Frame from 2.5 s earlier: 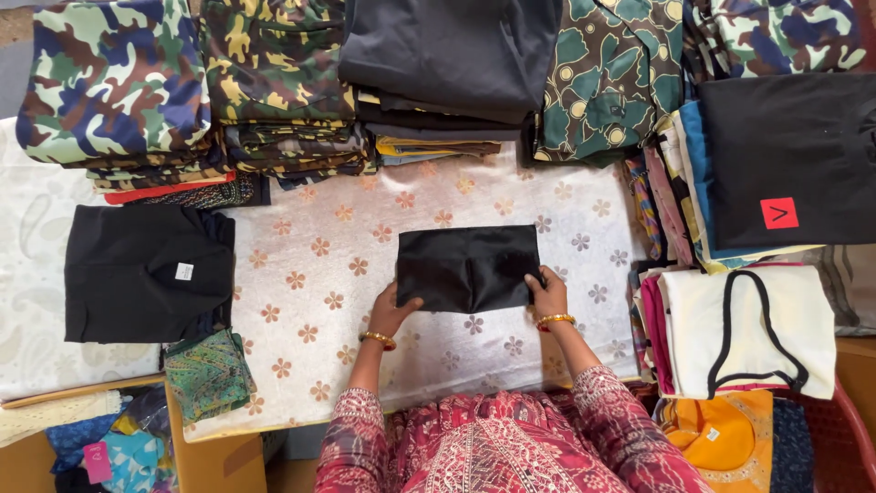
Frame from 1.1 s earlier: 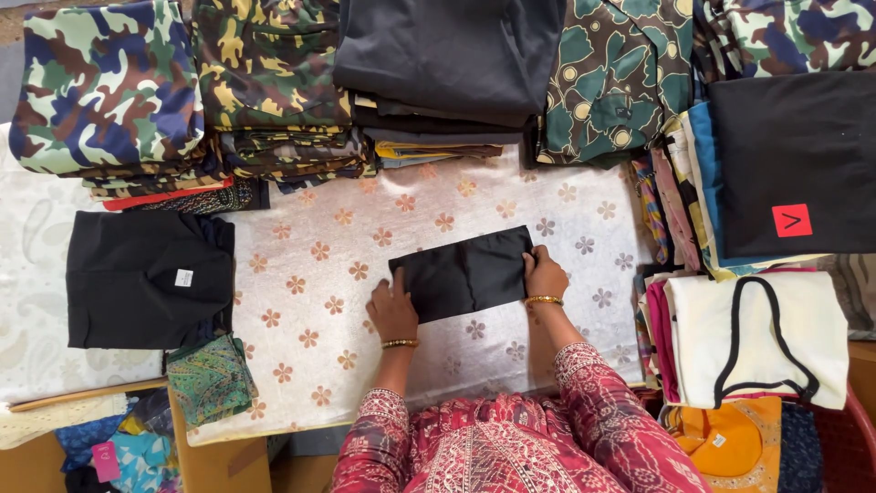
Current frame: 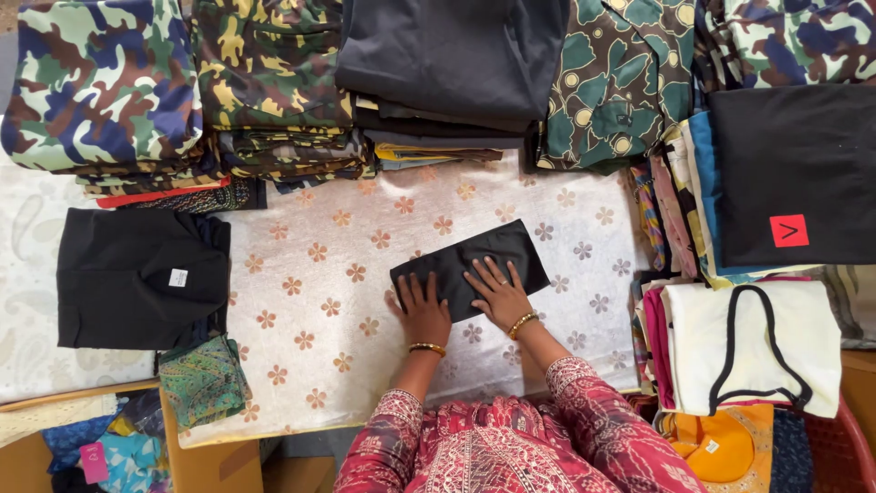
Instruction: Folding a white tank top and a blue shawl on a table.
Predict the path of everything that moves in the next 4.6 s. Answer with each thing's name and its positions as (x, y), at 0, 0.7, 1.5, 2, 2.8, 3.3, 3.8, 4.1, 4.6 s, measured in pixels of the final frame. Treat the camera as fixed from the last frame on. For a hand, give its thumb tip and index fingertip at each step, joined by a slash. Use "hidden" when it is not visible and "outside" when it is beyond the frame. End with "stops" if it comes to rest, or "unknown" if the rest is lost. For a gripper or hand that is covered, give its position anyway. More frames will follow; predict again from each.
small black satin cloth: (469, 270) (463, 270) (473, 268) (467, 272) (452, 287) (457, 286) (456, 288) (469, 282) (475, 279)
left hand: (447, 299)/(434, 271) (434, 308)/(422, 279) (471, 307)/(478, 278) (471, 319)/(478, 290) (427, 303)/(405, 289) (445, 301)/(426, 292) (437, 303)/(410, 271) (421, 301)/(394, 274) (421, 295)/(408, 274)
right hand: (472, 301)/(466, 271) (469, 301)/(461, 271) (521, 259)/(544, 234) (509, 279)/(509, 273) (444, 314)/(440, 297) (461, 300)/(460, 285) (466, 295)/(464, 285) (544, 264)/(542, 259) (548, 276)/(549, 267)

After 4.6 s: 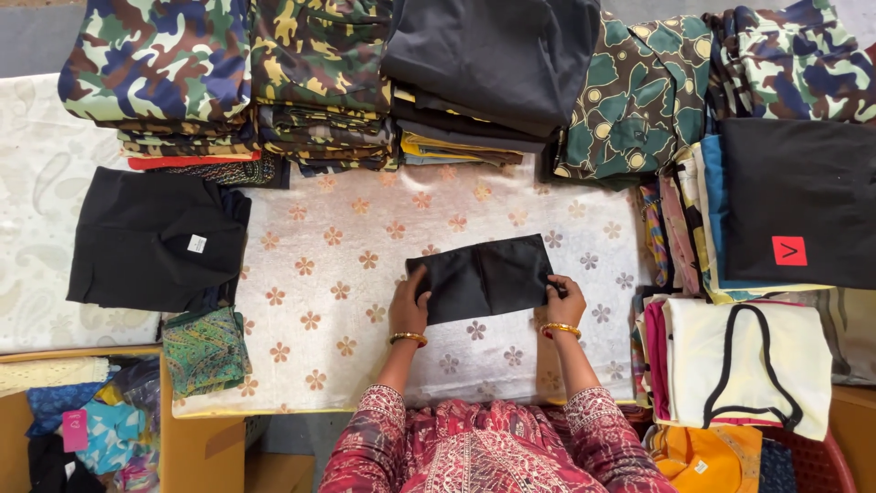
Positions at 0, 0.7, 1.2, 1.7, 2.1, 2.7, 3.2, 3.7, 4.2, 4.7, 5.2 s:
small black satin cloth: (480, 279) (482, 280) (492, 282) (489, 283) (484, 287) (492, 288) (516, 279) (518, 281) (520, 277) (499, 288) (477, 296)
left hand: (427, 288)/(418, 266) (427, 298)/(429, 290) (437, 307)/(445, 288) (428, 312)/(427, 288) (425, 318)/(427, 292) (442, 313)/(439, 278) (498, 322)/(498, 296) (505, 328)/(505, 309) (511, 324)/(515, 293) (475, 303)/(474, 295) (461, 306)/(460, 284)
right hand: (549, 286)/(551, 277) (554, 289)/(558, 277) (500, 297)/(507, 271) (494, 287)/(499, 255) (465, 310)/(464, 279) (470, 318)/(462, 290) (512, 288)/(515, 278) (542, 290)/(552, 271) (548, 293)/(559, 277) (524, 308)/(535, 291) (504, 306)/(505, 298)

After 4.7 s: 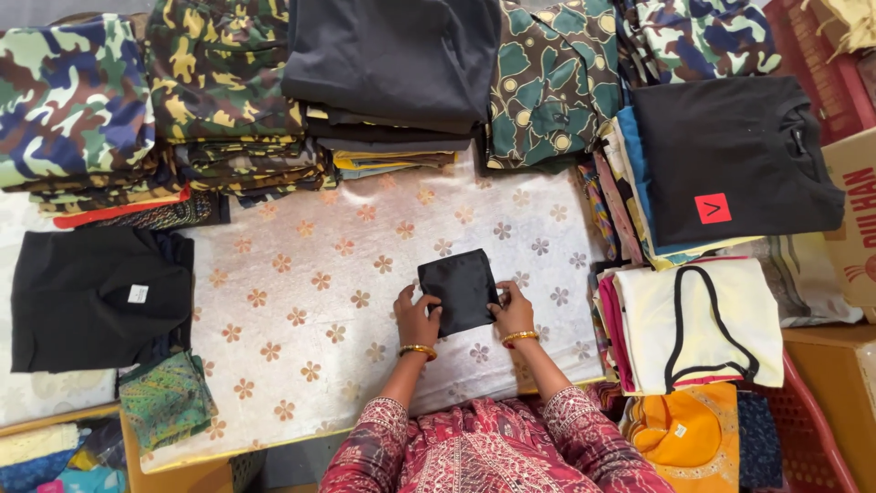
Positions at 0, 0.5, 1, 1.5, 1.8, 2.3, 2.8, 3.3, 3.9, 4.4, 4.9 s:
small black satin cloth: (458, 292) (439, 303) (305, 341) (151, 404) (155, 399) (164, 398) (163, 395) (168, 400) (171, 405) (145, 402) (145, 402)
left hand: (440, 310)/(437, 302) (427, 314)/(422, 293) (297, 362)/(278, 328) (147, 427)/(129, 389) (145, 402)/(126, 380) (195, 357)/(175, 349) (201, 357)/(190, 352) (198, 359)/(157, 363) (198, 361)/(148, 366) (214, 350)/(162, 348) (299, 341)/(267, 317)
right hand: (489, 306)/(498, 287) (471, 308)/(470, 299) (357, 350)/(343, 327) (220, 432)/(185, 400) (236, 422)/(199, 393) (329, 363)/(317, 344) (331, 365)/(316, 350) (335, 364)/(323, 345) (364, 356)/(355, 337) (502, 354)/(503, 342) (581, 409)/(598, 385)

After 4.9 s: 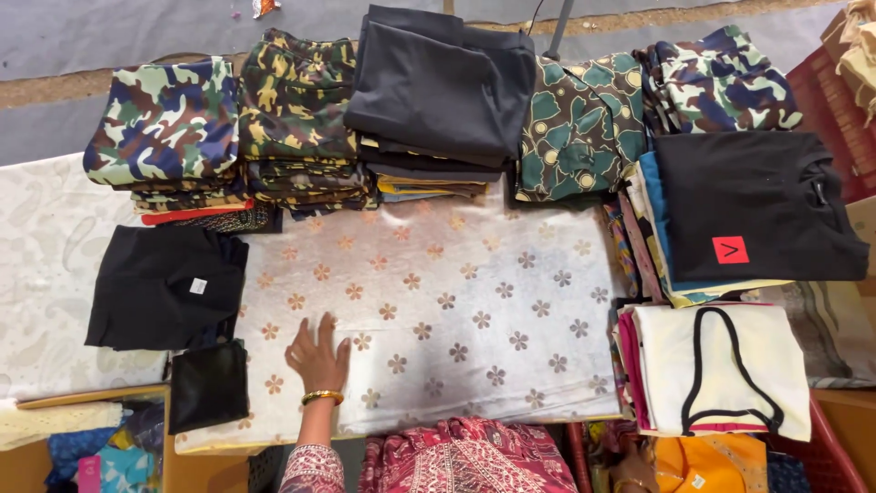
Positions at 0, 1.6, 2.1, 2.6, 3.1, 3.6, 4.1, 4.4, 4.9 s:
left hand: (349, 339)/(325, 314) (411, 352)/(402, 327) (413, 353)/(410, 332) (414, 359)/(413, 336) (419, 359)/(417, 337) (421, 363)/(419, 341) stops

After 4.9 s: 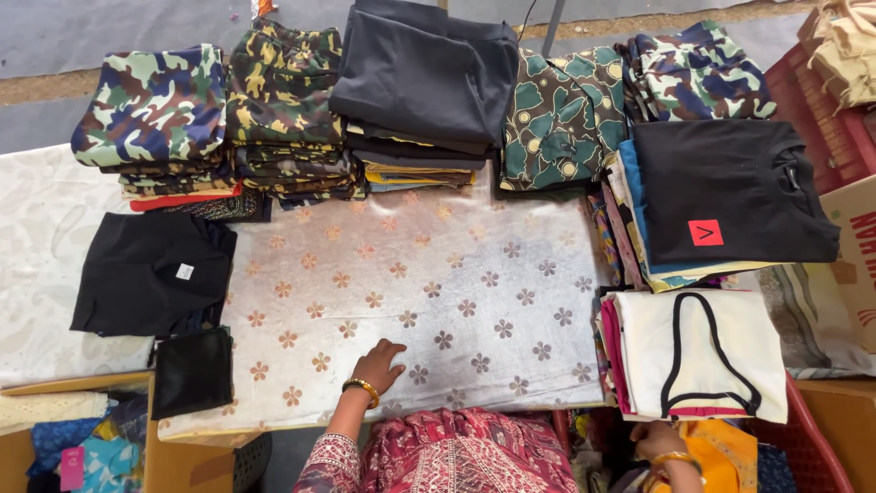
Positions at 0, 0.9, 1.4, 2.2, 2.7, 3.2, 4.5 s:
blue fringed shawl: hidden (559, 394) (441, 339) (432, 329) (417, 299) (459, 294) (425, 319)
left hand: (403, 367)/(403, 348) (492, 357)/(504, 336) (313, 283)/(331, 286) (381, 318)/(386, 309) (287, 285)/(295, 266) (289, 282)/(288, 280) (229, 392)/(241, 373)
right hand: (641, 446)/(634, 437) (464, 392)/(458, 370) (530, 396)/(538, 387) (463, 367)/(471, 354) (528, 371)/(519, 352) (656, 322)/(654, 302) (624, 372)/(611, 360)

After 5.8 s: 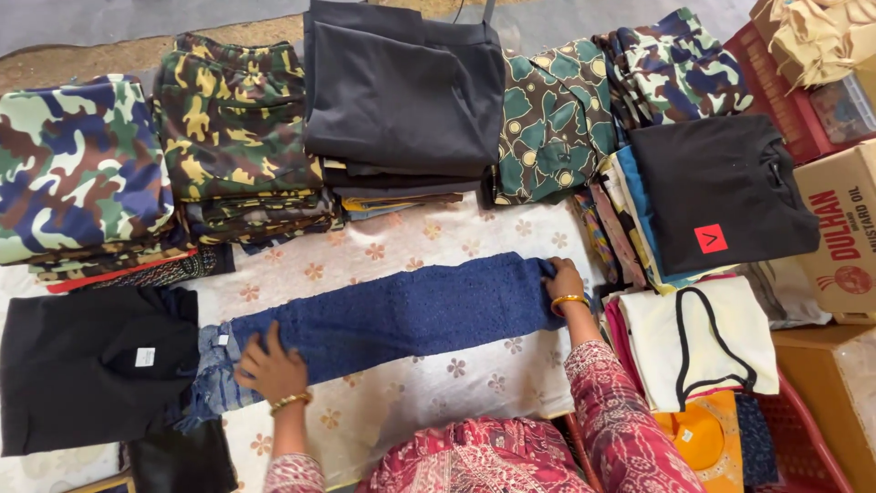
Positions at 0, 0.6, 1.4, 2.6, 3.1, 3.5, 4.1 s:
blue fringed shawl: (390, 319) (408, 315) (391, 307) (362, 342) (341, 350) (365, 342) (421, 334)
left hand: (293, 350)/(274, 326) (278, 390)/(234, 405) (215, 363)/(221, 349) (341, 333)/(365, 321) (328, 357)/(316, 344) (362, 343)/(345, 334) (368, 350)/(354, 336)
right hand: (544, 275)/(547, 261) (582, 251)/(598, 239) (550, 278)/(548, 279) (412, 375)/(408, 342) (459, 327)/(470, 307) (477, 313)/(486, 296) (487, 355)/(489, 323)

